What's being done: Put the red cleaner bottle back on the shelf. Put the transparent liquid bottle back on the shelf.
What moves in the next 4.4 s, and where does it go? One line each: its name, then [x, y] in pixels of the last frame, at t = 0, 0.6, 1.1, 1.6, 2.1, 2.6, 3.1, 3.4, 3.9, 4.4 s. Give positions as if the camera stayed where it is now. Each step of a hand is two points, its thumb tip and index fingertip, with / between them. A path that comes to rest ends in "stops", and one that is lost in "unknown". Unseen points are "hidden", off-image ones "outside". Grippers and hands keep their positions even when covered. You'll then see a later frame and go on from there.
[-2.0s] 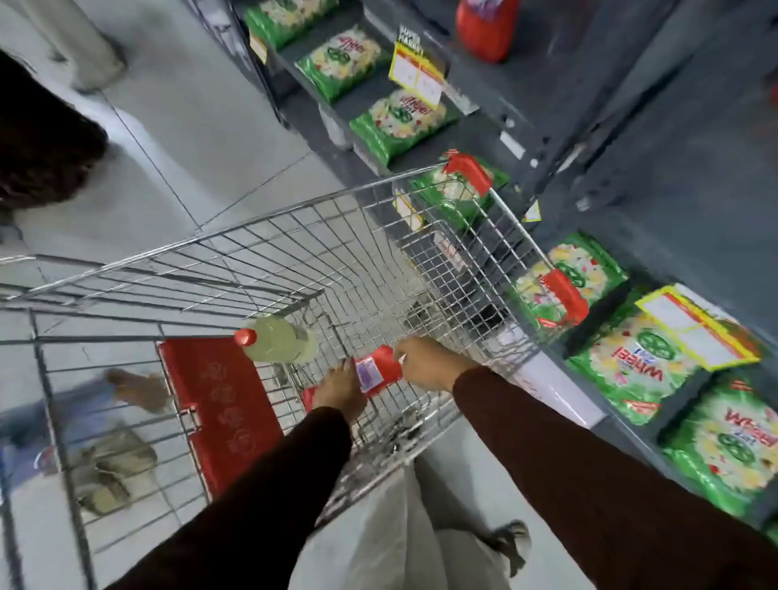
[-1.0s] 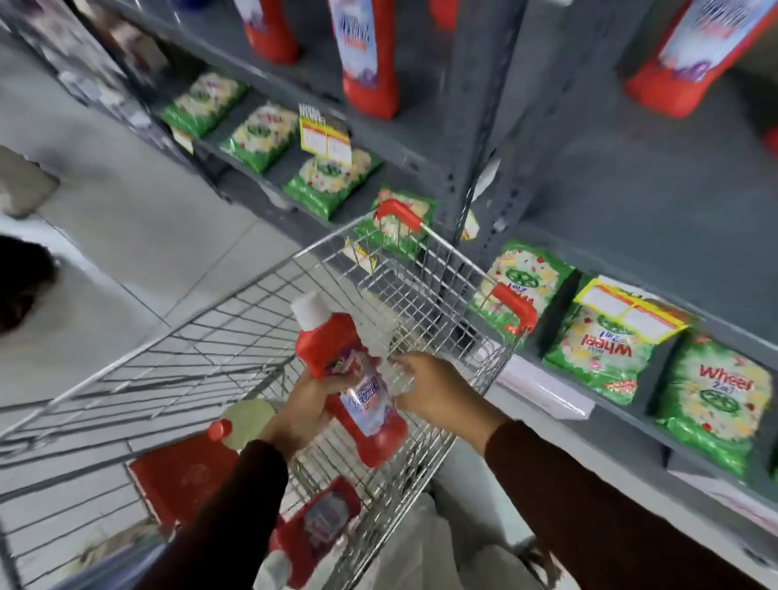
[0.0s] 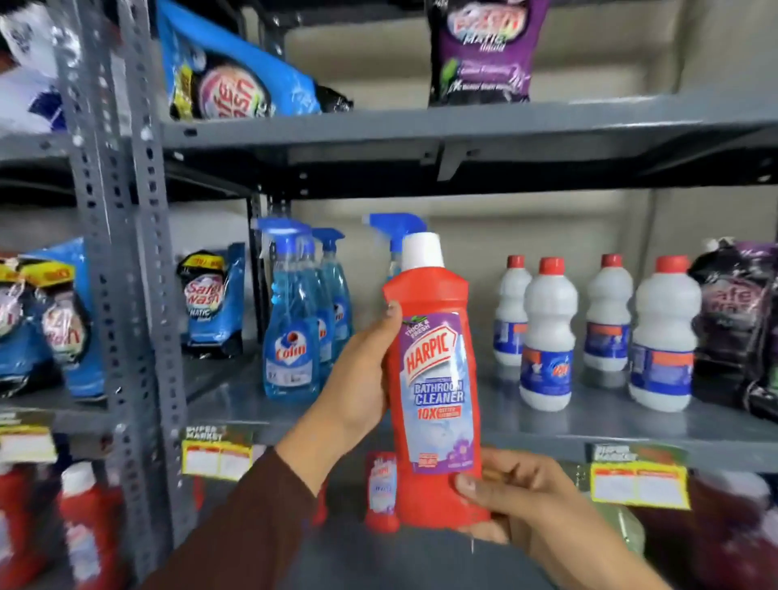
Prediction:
red Harpic cleaner bottle: [432, 389] [484, 355] [349, 572] [265, 540] [260, 523] [258, 530] stops
red Harpic cleaner bottle: outside outside outside outside outside outside outside outside outside [431, 353]
left hand: [402, 313]/[431, 323] [456, 281]/[470, 293] [324, 544]/[339, 533] [239, 524]/[246, 528] [234, 546]/[253, 535] outside outside outside outside [407, 263]/[441, 283]
right hand: [453, 500]/[434, 468] [493, 460]/[478, 432] outside outside/[267, 567] [282, 575]/[285, 547] outside outside outside outside [439, 452]/[424, 404]

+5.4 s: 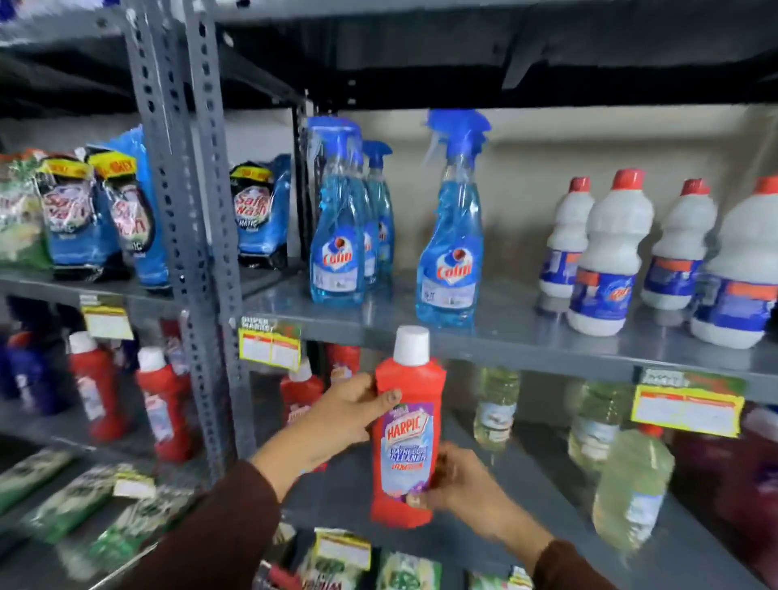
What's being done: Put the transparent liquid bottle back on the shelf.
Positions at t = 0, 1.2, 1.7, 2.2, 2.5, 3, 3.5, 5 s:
red Harpic cleaner bottle: [407, 435] [393, 428] [403, 414] stops
transparent bleach bottle with red cap: outside outside outside outside outside outside [313, 380] [481, 481]
left hand: [397, 396]/[405, 391] [382, 414]/[378, 413] outside outside outside outside [290, 282]/[322, 284] [471, 457]/[473, 455]
right hand: [410, 512]/[404, 465] [396, 481]/[408, 453] outside outside outside outside [321, 429]/[287, 423] [471, 528]/[465, 475]

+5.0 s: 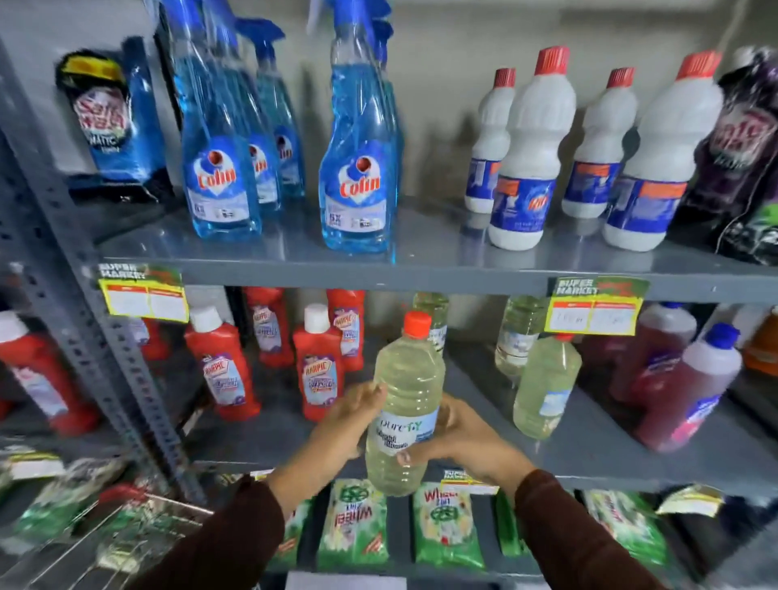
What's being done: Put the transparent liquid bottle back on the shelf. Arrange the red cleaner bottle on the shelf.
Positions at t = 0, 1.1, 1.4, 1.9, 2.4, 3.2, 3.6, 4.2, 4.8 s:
red Harpic cleaner bottle: [319, 369] [319, 369] [319, 369] [319, 369] [319, 369] [319, 369] [321, 370] [334, 365] [335, 364]
transparent bleach bottle with red cap: [405, 408] [417, 376] [415, 372] [420, 372] [433, 365] stops
left hand: [390, 389]/[397, 384] [397, 402]/[397, 393] [393, 407]/[395, 395] unknown
right hand: [395, 454]/[391, 404] [435, 413]/[433, 390] [436, 414]/[430, 389] [434, 415]/[425, 390] [447, 412]/[436, 391] [434, 424]/[422, 410] [335, 419]/[331, 393] [346, 419]/[340, 392] [303, 427]/[298, 410]

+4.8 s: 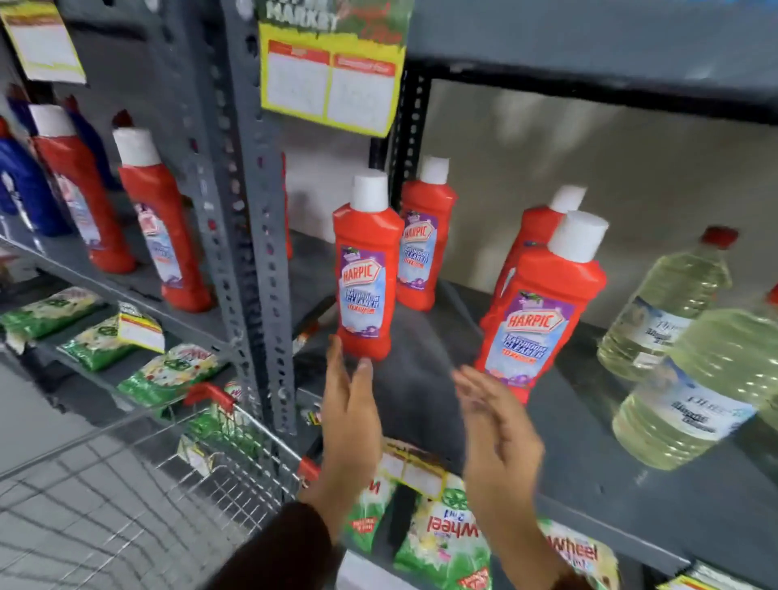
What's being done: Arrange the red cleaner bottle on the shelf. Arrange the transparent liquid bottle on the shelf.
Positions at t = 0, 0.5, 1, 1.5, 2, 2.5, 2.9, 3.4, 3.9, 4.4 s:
red Harpic cleaner bottle: [366, 274] [371, 273] [399, 278] [403, 280] [392, 306] stops
left hand: [366, 363]/[339, 336] [349, 328]/[354, 321] [375, 335]/[369, 318] [375, 340]/[370, 327] [359, 401]/[365, 368] outside outside outside outside outside/[777, 465]
right hand: [467, 401]/[463, 372] [376, 370]/[384, 321] [396, 364]/[406, 320] [400, 361]/[410, 321] [503, 458]/[504, 409] outside outside outside outside outside

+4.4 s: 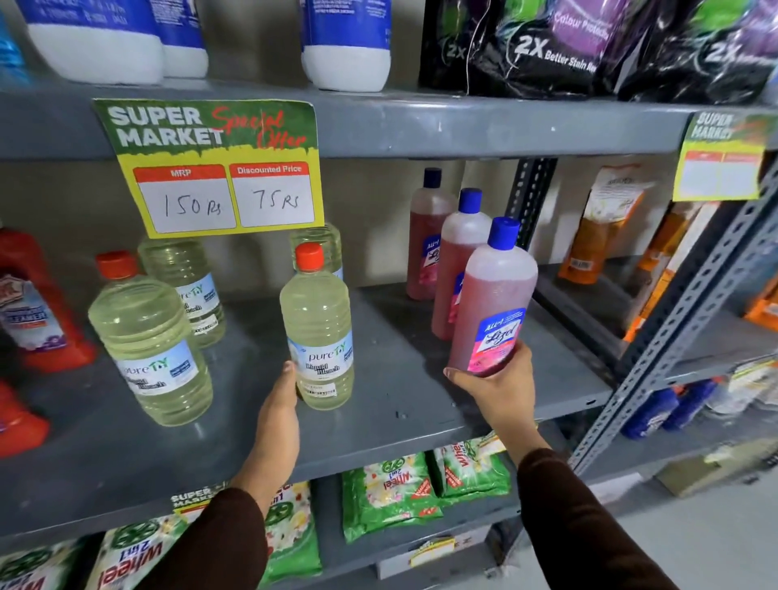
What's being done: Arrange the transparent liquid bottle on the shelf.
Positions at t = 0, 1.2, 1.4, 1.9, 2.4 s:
transparent bleach bottle with red cap: [151, 343] [151, 343] [151, 343] [151, 343] [170, 342]
left hand: [286, 366]/[294, 361] [283, 373]/[293, 356] [291, 371]/[303, 360] [209, 410]/[214, 380] [140, 412]/[137, 385]
right hand: [446, 372]/[497, 347] [319, 409]/[362, 348] [305, 398]/[332, 352] [330, 434]/[333, 399] [178, 419]/[191, 369]

